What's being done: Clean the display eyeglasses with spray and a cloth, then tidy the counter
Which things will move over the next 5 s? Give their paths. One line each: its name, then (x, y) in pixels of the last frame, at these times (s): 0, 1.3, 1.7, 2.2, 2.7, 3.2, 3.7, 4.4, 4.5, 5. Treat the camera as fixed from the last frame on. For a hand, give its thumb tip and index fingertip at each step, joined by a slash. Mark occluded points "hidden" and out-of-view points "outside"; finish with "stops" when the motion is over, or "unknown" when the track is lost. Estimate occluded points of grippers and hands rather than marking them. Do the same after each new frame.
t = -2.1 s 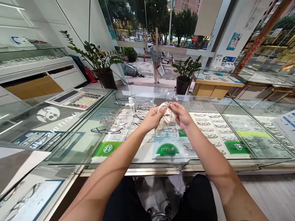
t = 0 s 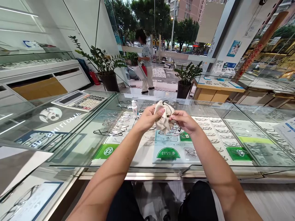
beige cleaning cloth: (163, 118) (164, 114) (161, 115) (153, 113) (152, 95) (155, 75) (162, 81) (149, 67) (148, 67) (151, 68)
black round-rimmed eyeglasses: (170, 114) (170, 113) (169, 111) (177, 103) (178, 98) (186, 81) (188, 87) (181, 65) (182, 65) (183, 68)
left hand: (168, 111)/(165, 113) (172, 116)/(168, 109) (160, 102)/(161, 109) (153, 97)/(151, 103) (158, 98)/(158, 93) (178, 93)/(174, 55) (184, 92)/(181, 68) (177, 77)/(163, 51) (178, 78)/(163, 51) (180, 80)/(167, 56)
right hand: (170, 117)/(169, 119) (170, 115)/(168, 116) (168, 116)/(168, 118) (180, 107)/(178, 109) (181, 97)/(180, 101) (189, 78)/(189, 89) (190, 79)/(190, 93) (191, 83)/(199, 69) (192, 82)/(201, 68) (194, 82)/(201, 68)

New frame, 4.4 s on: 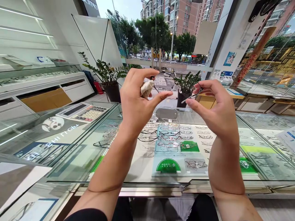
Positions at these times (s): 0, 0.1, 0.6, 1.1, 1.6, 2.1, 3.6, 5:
black round-rimmed eyeglasses: (177, 86) (177, 86) (178, 87) (179, 88) (182, 83) (180, 84) (178, 79) (179, 81)
left hand: (173, 97)/(160, 74) (173, 97)/(160, 74) (176, 98)/(163, 78) (177, 97)/(168, 81) (173, 93)/(160, 79) (176, 93)/(159, 78) (175, 93)/(158, 68) (174, 84)/(157, 76)
right hand: (186, 101)/(193, 87) (187, 100)/(194, 87) (189, 100)/(195, 86) (192, 98)/(194, 87) (193, 93)/(199, 82) (192, 94)/(197, 81) (189, 90)/(193, 74) (211, 78)/(203, 81)

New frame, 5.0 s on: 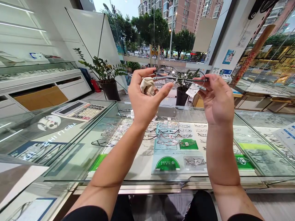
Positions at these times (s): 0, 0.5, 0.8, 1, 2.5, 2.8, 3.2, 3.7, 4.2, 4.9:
beige cleaning cloth: (148, 87) (167, 115) (165, 118) (162, 127) hidden hidden hidden (150, 160) (152, 135) (157, 126)
black round-rimmed eyeglasses: (179, 77) (180, 79) (176, 82) (167, 89) (119, 116) (120, 115) (122, 113) (125, 111) stops
thin eyeglasses with blue temples: hidden hidden hidden hidden hidden hidden hidden (128, 104) (166, 113) (165, 117)
left hand: (174, 81)/(156, 72) (174, 85)/(177, 93) (172, 89)/(175, 96) (167, 99)/(171, 109) unknown
right hand: (211, 74)/(204, 78) (182, 93)/(181, 88) (178, 96)/(176, 93) (169, 100)/(171, 99) (117, 123)/(121, 120) (120, 114)/(123, 112) (123, 116)/(123, 115) (133, 104)/(136, 109) (173, 119)/(167, 112) (169, 119)/(167, 120)

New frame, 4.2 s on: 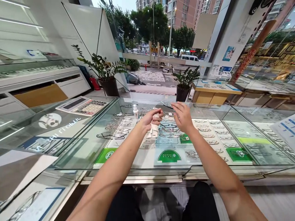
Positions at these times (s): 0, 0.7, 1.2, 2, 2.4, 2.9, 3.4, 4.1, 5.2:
beige cleaning cloth: (154, 128) (159, 118) (158, 120) (154, 120) (158, 120) (166, 122) (164, 118) (142, 118) (157, 126)
thin eyeglasses with blue temples: (168, 106) (166, 110) (170, 112) (174, 111) (177, 109) (181, 106) (183, 106) (185, 106) (181, 106)
small white spray bottle: (136, 112) (136, 112) (136, 112) (136, 112) (136, 112) (136, 112) (136, 112) (135, 110) (158, 110)
left hand: (160, 109)/(161, 111) (169, 113)/(165, 116) (167, 114)/(165, 117) (148, 101)/(157, 101) (162, 109)/(169, 108) (176, 123)/(177, 118) (173, 116)/(172, 111) (138, 106)/(137, 106) (163, 106)/(161, 108)
right hand: (174, 112)/(169, 105) (170, 112)/(168, 113) (174, 113)/(176, 115) (177, 111)/(179, 114) (180, 109)/(181, 111) (184, 108)/(183, 110) (188, 106)/(187, 107) (191, 105)/(190, 106) (184, 108)/(184, 109)

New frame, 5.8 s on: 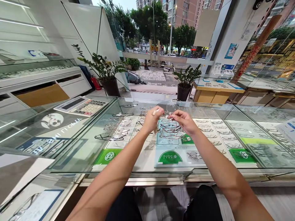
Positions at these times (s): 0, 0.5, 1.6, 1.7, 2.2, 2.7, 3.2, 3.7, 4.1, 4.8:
beige cleaning cloth: (155, 122) (155, 115) (162, 119) (162, 119) (162, 118) (170, 131) (173, 138) (155, 120) (162, 118) (168, 122)
thin eyeglasses with blue temples: (171, 114) (168, 115) (175, 111) (175, 111) (178, 110) (187, 104) (186, 104) (186, 106) (182, 107) (175, 107)
small white spray bottle: (158, 112) (159, 113) (165, 117) (166, 117) (167, 116) (178, 132) (179, 142) stops
left hand: (164, 107)/(163, 115) (167, 109)/(162, 115) (173, 117)/(168, 119) (173, 118)/(169, 119) (173, 117)/(169, 118) (183, 141)/(181, 135) (184, 154)/(181, 145) (161, 113)/(157, 109) (166, 108)/(160, 110) (173, 114)/(169, 113)
right hand: (172, 116)/(172, 117) (169, 119)/(170, 120) (176, 112)/(176, 113) (176, 112)/(176, 113) (178, 110)/(179, 112) (188, 104)/(188, 106) (187, 105)/(187, 106) (188, 105)/(188, 106) (182, 108)/(182, 110) (176, 112)/(176, 113)

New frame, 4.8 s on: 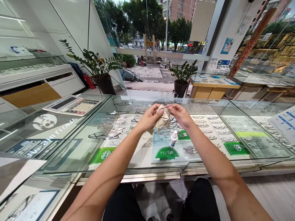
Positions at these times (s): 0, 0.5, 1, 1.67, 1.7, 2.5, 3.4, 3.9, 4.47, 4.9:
thin eyeglasses with blue temples: (169, 104) (169, 105) (169, 104) (169, 103) (169, 103) (167, 104) (165, 110) stops
left hand: (167, 110)/(164, 110) (172, 120)/(168, 115) (173, 116)/(170, 114) (173, 116)/(170, 113) (172, 116)/(170, 113) (168, 111)/(167, 115) (166, 109)/(162, 109) (166, 112)/(162, 110) (165, 111)/(162, 110) (167, 115)/(163, 110)
right hand: (169, 108)/(170, 109) (170, 108)/(170, 108) (169, 109)/(168, 109) (169, 109)/(168, 109) (169, 109)/(168, 109) (169, 108)/(168, 110) (164, 115)/(166, 119) (165, 115)/(167, 119) (165, 115)/(167, 119) (167, 113)/(168, 117)

